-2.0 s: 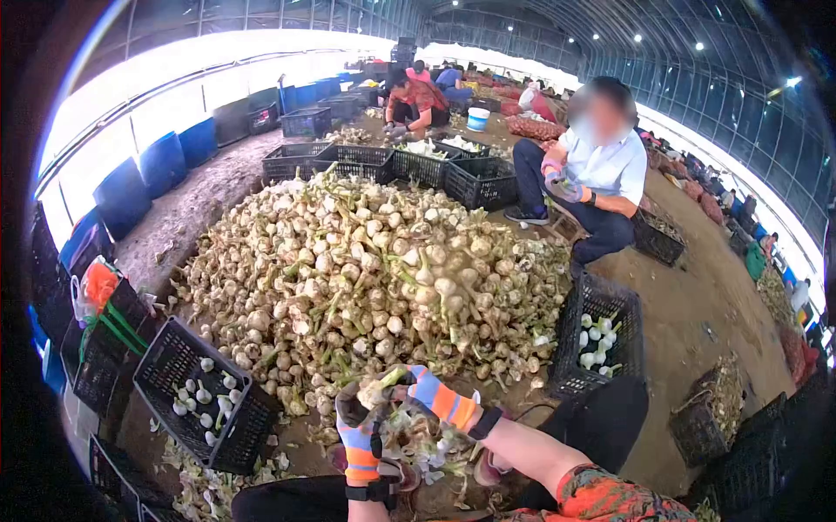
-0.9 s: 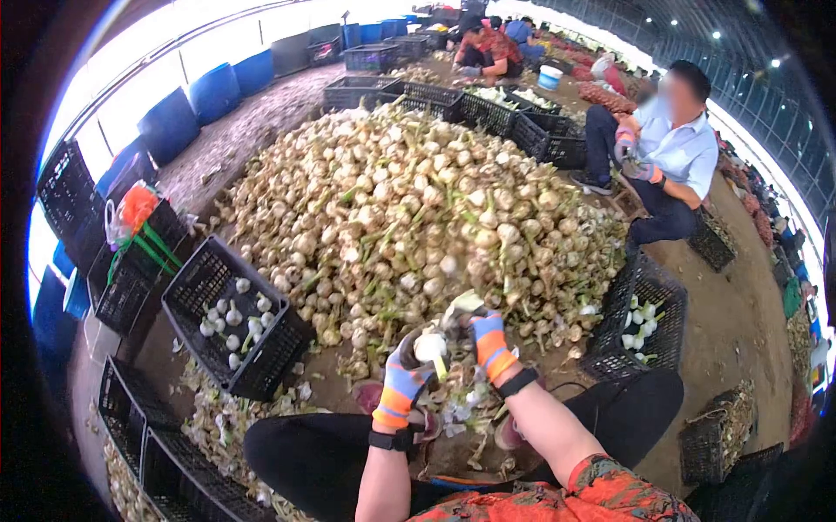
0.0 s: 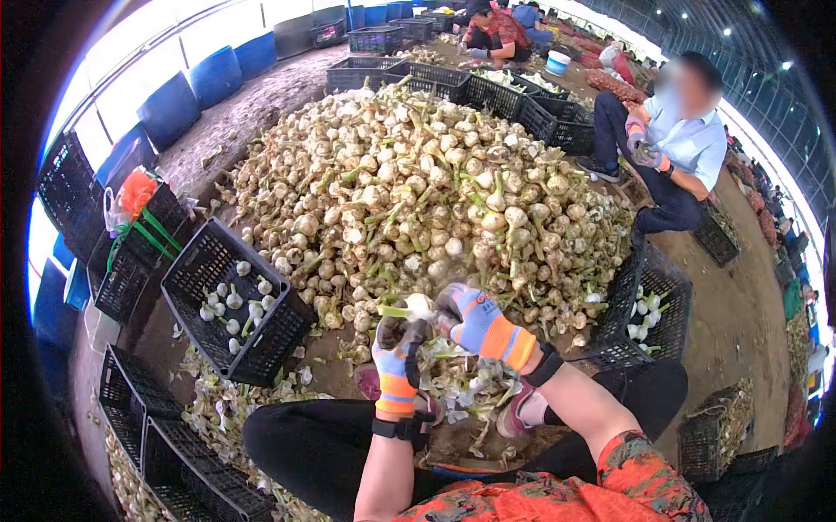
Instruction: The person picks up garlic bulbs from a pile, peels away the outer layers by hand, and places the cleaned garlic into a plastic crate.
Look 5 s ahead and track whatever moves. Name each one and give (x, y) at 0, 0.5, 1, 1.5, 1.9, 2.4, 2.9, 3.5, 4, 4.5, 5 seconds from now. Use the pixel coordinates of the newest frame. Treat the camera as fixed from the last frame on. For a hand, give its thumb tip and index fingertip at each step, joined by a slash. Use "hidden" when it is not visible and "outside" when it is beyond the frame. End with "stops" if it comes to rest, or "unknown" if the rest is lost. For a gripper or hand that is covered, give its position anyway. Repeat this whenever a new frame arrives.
garlic bulb: (418, 308) (391, 313) hidden hidden hidden hidden hidden hidden hidden hidden hidden
garlic bulb: hidden hidden hidden hidden (358, 353) (357, 330) (361, 321) (360, 312) (352, 329) (359, 334) (350, 326)
left hand: (416, 325)/(402, 307) (376, 319)/(376, 307) (164, 306)/(185, 279) (257, 434)/(265, 424) (336, 362)/(318, 348) (361, 327)/(338, 308) (364, 323)/(344, 304) (346, 301)/(349, 293) (349, 316)/(342, 304) (365, 326)/(349, 305) (334, 317)/(333, 310)
right hand: (443, 318)/(443, 306) (461, 316)/(466, 304) (438, 347)/(443, 328) (434, 419)/(436, 416) (356, 352)/(357, 347) (357, 314)/(358, 313) (368, 308)/(365, 306) (373, 305)/(374, 286) (393, 290)/(388, 287) (363, 318)/(361, 309) (356, 315)/(356, 304)

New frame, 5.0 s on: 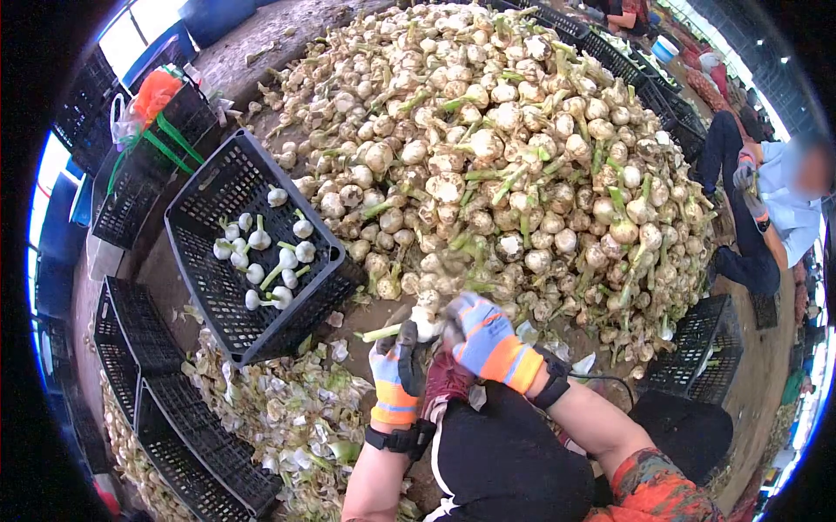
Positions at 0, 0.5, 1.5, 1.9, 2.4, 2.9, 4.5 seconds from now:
garlic bulb: (423, 325) (423, 329) (414, 350) (395, 347) (259, 253) (277, 227) (277, 227)
garlic bulb: (428, 300) (428, 300) (428, 300) (428, 300) (428, 300) (422, 334) (396, 356)
left hand: (414, 330)/(410, 313) (409, 339)/(408, 326) (372, 355)/(377, 336) (367, 355)/(366, 344) (229, 332)/(269, 280) (419, 336)/(414, 318) (401, 378)/(373, 329)
right hand: (449, 335)/(451, 317) (443, 338)/(438, 322) (450, 310)/(439, 311) (408, 345)/(398, 322) (430, 332)/(432, 307) (446, 332)/(446, 315) (434, 301)/(427, 294)

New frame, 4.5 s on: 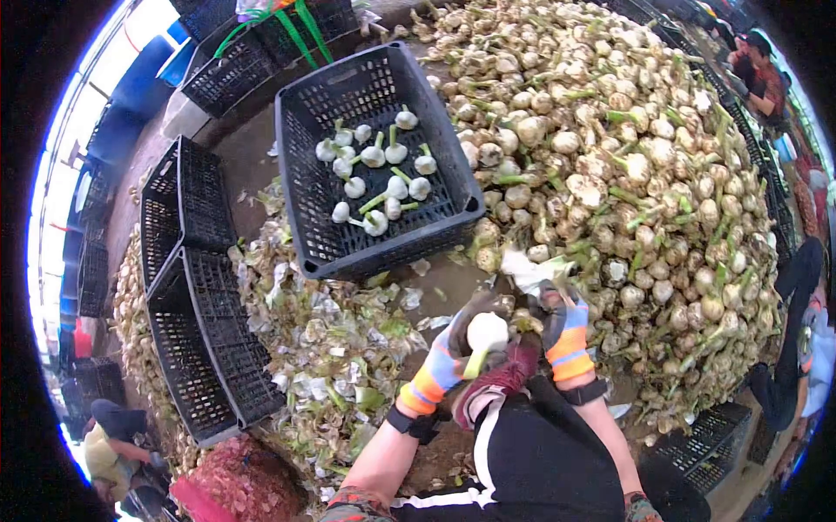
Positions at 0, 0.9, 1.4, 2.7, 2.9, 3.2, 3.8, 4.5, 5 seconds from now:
garlic bulb: hidden hidden hidden (524, 296) (586, 328) hidden outside (635, 481) (629, 455)
left hand: (499, 360)/(485, 299) (474, 325)/(467, 304) (470, 333)/(481, 304) (529, 292)/(528, 270) (606, 325)/(605, 278) unknown
right hand: (547, 295)/(541, 285) (511, 329)/(516, 314) (548, 321)/(554, 303) (701, 434)/(704, 426) unknown

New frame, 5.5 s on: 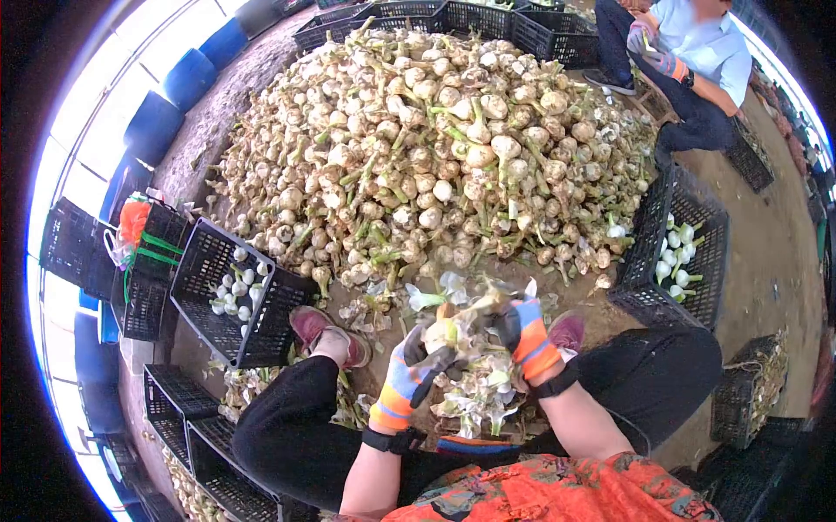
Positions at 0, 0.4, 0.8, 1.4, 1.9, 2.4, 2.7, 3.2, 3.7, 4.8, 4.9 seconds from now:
garlic bulb: (441, 335) (429, 334) (421, 339) (452, 296) (399, 336) (421, 344) (427, 340) (426, 332) (431, 340) (421, 341) (403, 338)
left hand: (447, 353)/(438, 319) (452, 359)/(424, 316) (443, 364)/(415, 310) (424, 339)/(420, 316) (368, 328)/(398, 316) (445, 353)/(417, 326) (445, 357)/(437, 337) (440, 353)/(418, 335) (440, 357)/(435, 345) (395, 338)/(399, 313) (380, 334)/(383, 308)
right hand: (497, 305)/(491, 297) (455, 349)/(455, 314) (487, 325)/(484, 293) (477, 314)/(471, 299) (466, 359)/(449, 347) (452, 345)/(450, 332) (454, 338)/(461, 331) (467, 328)/(464, 318) (459, 341)/(462, 333) (476, 308)/(470, 298) (475, 319)/(470, 309)

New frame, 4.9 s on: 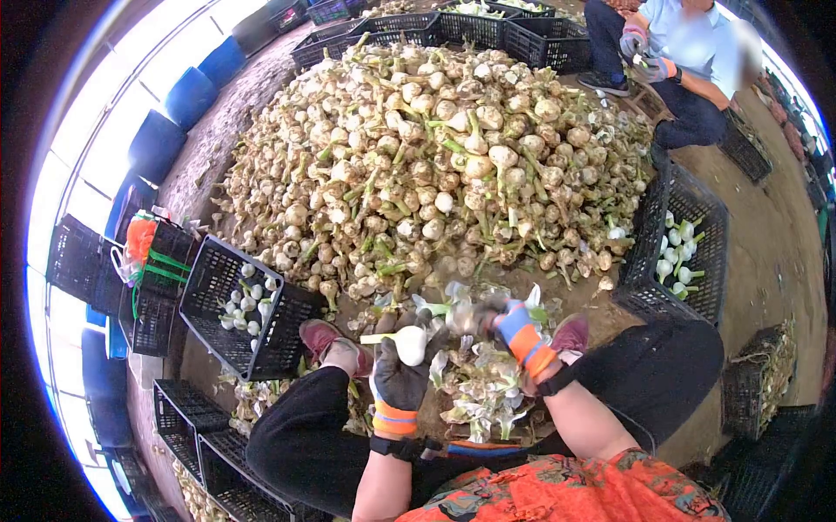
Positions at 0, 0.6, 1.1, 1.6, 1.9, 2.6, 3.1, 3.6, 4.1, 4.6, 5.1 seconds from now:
garlic bulb: (410, 345) (250, 288) hidden hidden hidden hidden hidden hidden hidden hidden hidden
garlic bulb: hidden hidden (393, 316) (391, 331) (389, 333) (400, 331) (398, 332) (400, 332) (386, 333) (384, 334) (380, 354)
left hand: (387, 341)/(390, 317) (335, 317)/(332, 302) (403, 328)/(379, 301) (411, 344)/(374, 318) (403, 346)/(373, 321) (416, 346)/(385, 317) (421, 349)/(384, 320) (418, 348)/(388, 319) (368, 338)/(378, 316) (402, 337)/(367, 314) (382, 354)/(368, 331)
right hand: (479, 325)/(475, 316) (438, 274)/(439, 265) (404, 305)/(397, 289) (409, 329)/(391, 317) (406, 333)/(397, 318) (414, 329)/(408, 308) (415, 334)/(407, 320) (426, 331)/(420, 315) (463, 294)/(465, 271) (443, 330)/(431, 286) unknown

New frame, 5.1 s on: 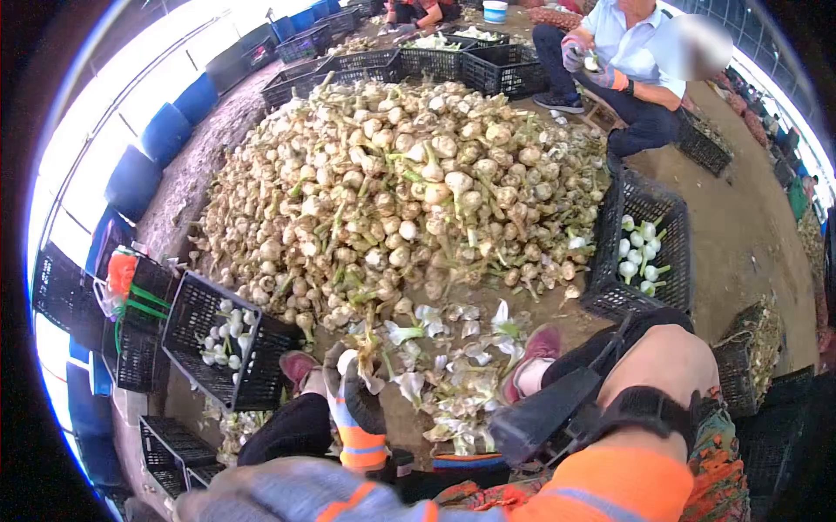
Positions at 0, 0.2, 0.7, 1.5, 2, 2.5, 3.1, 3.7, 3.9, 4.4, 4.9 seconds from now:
garlic bulb: (353, 364) (362, 360) (353, 355) (382, 348) (374, 350) (384, 357) (387, 354) (384, 362) (389, 367) (375, 353) (363, 353)
left hand: (354, 364)/(341, 344) (358, 364)/(346, 341) (344, 364)/(332, 342) (397, 365)/(367, 344) (392, 366)/(358, 353) (402, 374)/(371, 356) (389, 360)/(374, 335) (391, 369)/(375, 336) (417, 373)/(381, 333) (371, 358)/(362, 340) (347, 358)/(349, 332)

